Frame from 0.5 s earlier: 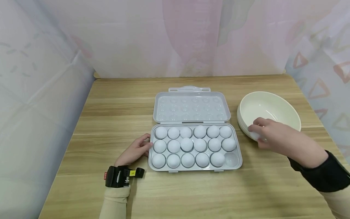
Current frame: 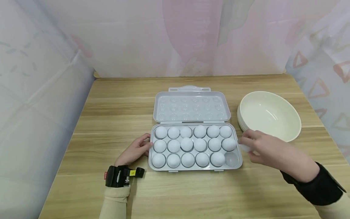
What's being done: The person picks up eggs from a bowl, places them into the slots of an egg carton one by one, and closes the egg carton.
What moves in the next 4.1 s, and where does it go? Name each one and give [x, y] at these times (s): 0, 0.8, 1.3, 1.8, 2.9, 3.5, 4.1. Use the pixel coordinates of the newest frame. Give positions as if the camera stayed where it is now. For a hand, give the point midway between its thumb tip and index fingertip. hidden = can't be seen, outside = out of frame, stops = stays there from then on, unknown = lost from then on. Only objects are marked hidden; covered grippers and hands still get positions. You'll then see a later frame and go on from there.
white egg: [246, 147] [233, 160] stops
left hand: [151, 142] [151, 142] [151, 141] [150, 142] [150, 142] [148, 136] [141, 109]
right hand: [240, 147] [227, 161] [227, 162] [226, 162] [227, 158] [226, 158] [224, 157]

